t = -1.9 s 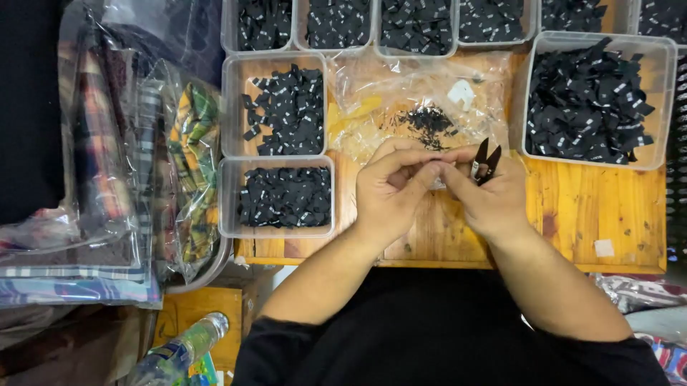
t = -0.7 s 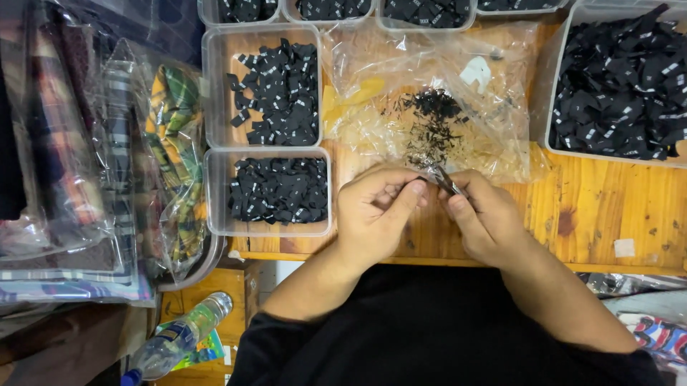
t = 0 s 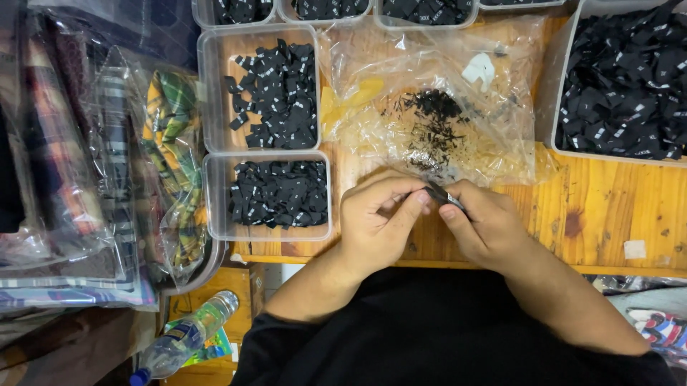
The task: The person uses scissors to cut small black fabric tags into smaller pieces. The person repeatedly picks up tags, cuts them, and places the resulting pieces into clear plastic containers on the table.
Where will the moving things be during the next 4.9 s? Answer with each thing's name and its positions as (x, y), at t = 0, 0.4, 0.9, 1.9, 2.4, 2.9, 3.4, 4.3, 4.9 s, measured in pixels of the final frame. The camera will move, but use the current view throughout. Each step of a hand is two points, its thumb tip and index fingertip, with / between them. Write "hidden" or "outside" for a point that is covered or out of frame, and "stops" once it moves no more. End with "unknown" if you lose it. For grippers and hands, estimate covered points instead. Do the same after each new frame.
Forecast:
black thread snips: (445, 196) (443, 198) (444, 199) (444, 199) (444, 202) (443, 200) (444, 194) (454, 166) (455, 165)
small black fabric tag: (427, 190) (428, 192) hidden hidden hidden hidden (430, 189) (414, 173) (414, 171)
left hand: (425, 189)/(430, 192) (427, 188)/(430, 194) (429, 189)/(430, 197) (428, 189)/(429, 197) (432, 191)/(433, 198) (430, 191)/(434, 198) (430, 187)/(432, 195) (393, 170)/(417, 162) (391, 168)/(417, 161)
right hand: (443, 203)/(437, 206) (445, 204)/(438, 209) (444, 203)/(437, 209) (443, 202)/(441, 206) (444, 204)/(440, 207) (445, 206)/(440, 207) (445, 202)/(443, 204) (466, 179)/(448, 194) (469, 181)/(452, 197)

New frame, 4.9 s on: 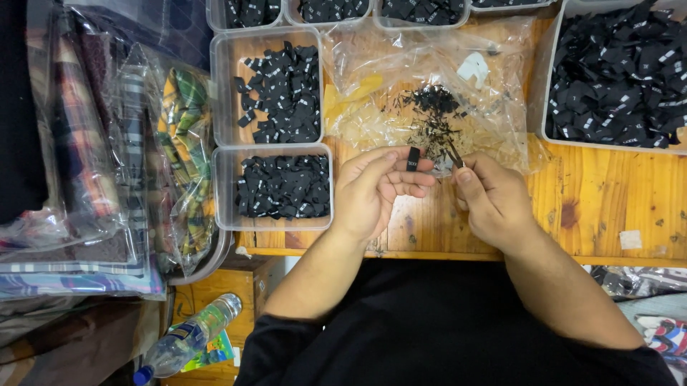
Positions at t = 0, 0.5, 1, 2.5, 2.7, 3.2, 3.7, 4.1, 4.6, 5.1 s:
black thread snips: (453, 154) (467, 170) (463, 169) (640, 82) (671, 112) (645, 100) (611, 86) (651, 90) (540, 156) (466, 173)
small black fabric tag: (413, 160) (433, 167) (436, 169) hidden hidden hidden hidden hidden hidden hidden
small black XXL fabric tag: hidden hidden hidden hidden hidden hidden hidden hidden (482, 147) (435, 171)
left hand: (392, 157)/(417, 151) (428, 173)/(435, 161) (429, 176)/(434, 163) (435, 178)/(442, 163) (443, 177)/(446, 163) (445, 177)/(454, 164) (444, 176)/(453, 163) (447, 177)/(453, 165) (439, 181)/(440, 166) (428, 172)/(431, 159)
right hand: (466, 168)/(450, 185) (445, 177)/(447, 167) (445, 172)/(447, 168) (626, 80)/(608, 74) (650, 109)/(644, 105) (623, 104)/(638, 80) (607, 97)/(618, 99) (631, 89)/(629, 98) (507, 151)/(508, 143) (451, 171)/(441, 164)

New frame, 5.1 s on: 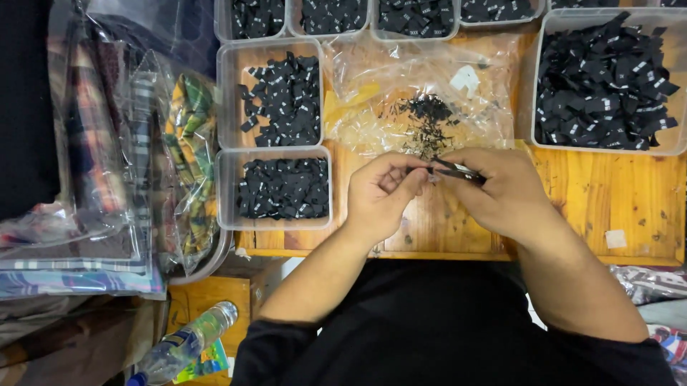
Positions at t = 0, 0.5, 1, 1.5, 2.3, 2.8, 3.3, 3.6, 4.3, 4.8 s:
black thread snips: (458, 170) (464, 170) (464, 170) (465, 169) (463, 167) (462, 162) (421, 169) stops
small black XXL fabric tag: (429, 169) (428, 169) (423, 168) (420, 167) (432, 168) (424, 165) (400, 161) stops
left hand: (423, 171)/(425, 158) (421, 173)/(424, 164) (419, 171)/(416, 159) (423, 170)/(417, 156) (428, 171)/(428, 164) (419, 167)/(420, 160) (397, 162)/(402, 159) (398, 164)/(401, 159) (403, 163)/(404, 156) (405, 162)/(404, 154)
right hand: (444, 168)/(435, 162) (436, 168)/(432, 159) (437, 166)/(435, 158) (434, 175)/(432, 165) (440, 170)/(438, 166) (444, 157)/(437, 155) (432, 182)/(425, 189) stops

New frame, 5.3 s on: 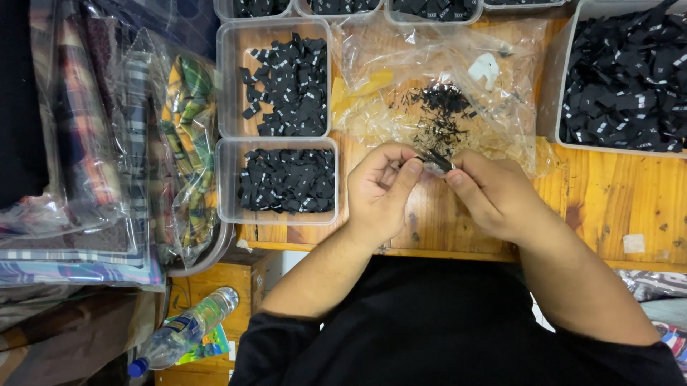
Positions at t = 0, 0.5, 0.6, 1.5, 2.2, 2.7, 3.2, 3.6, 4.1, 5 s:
black thread snips: (438, 161) (436, 166) (436, 166) (435, 166) (436, 166) (436, 168) (437, 169) (437, 169) (439, 160) (457, 149)
left hand: (420, 157)/(420, 149) (419, 157)/(421, 151) (419, 158)/(418, 152) (420, 157)/(420, 150) (421, 159)/(421, 150) (422, 158)/(420, 150) (424, 162)/(422, 155) (424, 163)/(422, 156) (422, 160)/(421, 153) (411, 154)/(420, 132)
right hand: (455, 171)/(447, 183) (445, 178)/(440, 182) (445, 177)/(441, 182) (447, 173)/(443, 181) (446, 176)/(444, 183) (446, 178)/(447, 183) (446, 178)/(446, 183) (446, 179)/(448, 182) (450, 170)/(445, 184) (455, 160)/(459, 145)

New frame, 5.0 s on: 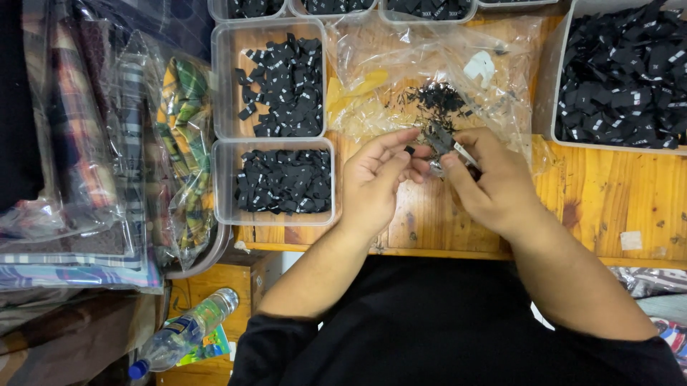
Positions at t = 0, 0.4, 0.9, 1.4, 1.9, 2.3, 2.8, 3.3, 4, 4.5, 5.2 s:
black thread snips: (453, 148) (460, 150) (448, 150) (442, 152) (453, 145) (465, 161) (483, 164) (477, 175) (491, 170) (496, 175) (497, 175)
small black XXL fabric tag: (409, 150) (407, 145) (372, 141) (385, 141) (400, 143) (424, 152) (444, 146) (435, 163) (446, 149) (452, 153) (452, 152)
left hand: (407, 153)/(415, 132) (407, 152)/(412, 131) (374, 146)/(378, 122) (385, 146)/(386, 120) (398, 150)/(391, 127) (420, 159)/(409, 133) (422, 154)/(421, 158) (399, 156)/(423, 137) (408, 196)/(406, 181) (427, 214)/(415, 173) (448, 219)/(446, 181)
right hand: (451, 159)/(455, 144) (456, 148)/(449, 144) (450, 156)/(447, 139) (437, 160)/(437, 140) (454, 159)/(463, 147) (437, 167)/(440, 153) (453, 158)/(455, 153) (444, 174)/(445, 165) (457, 163)/(458, 158) stops

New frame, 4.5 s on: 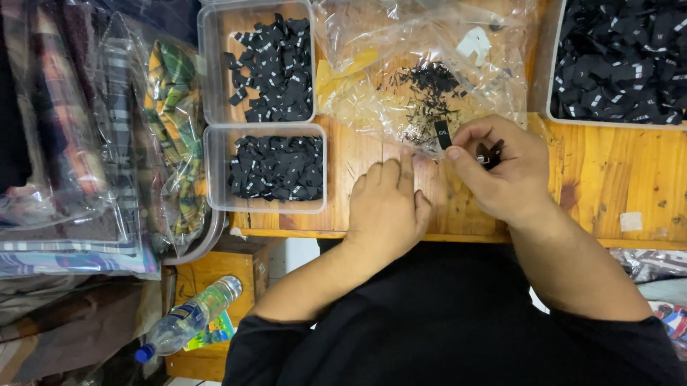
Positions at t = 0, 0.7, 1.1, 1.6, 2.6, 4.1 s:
black thread snips: (487, 155) (487, 155) (487, 152) (501, 150) (507, 154) (513, 157)
small black XXL fabric tag: (442, 134) (442, 133) (442, 131) (456, 125) (460, 127) (472, 124)
left hand: (419, 198)/(406, 156) (439, 202)/(437, 164) (439, 199)/(440, 166) (422, 153)/(424, 141) (432, 199)/(436, 173) (429, 162)/(435, 157)
right hand: (453, 142)/(454, 138) (450, 142)/(451, 138) (449, 141)/(452, 135) (464, 135)/(467, 132) (465, 137)/(470, 132) (474, 136)/(481, 134)

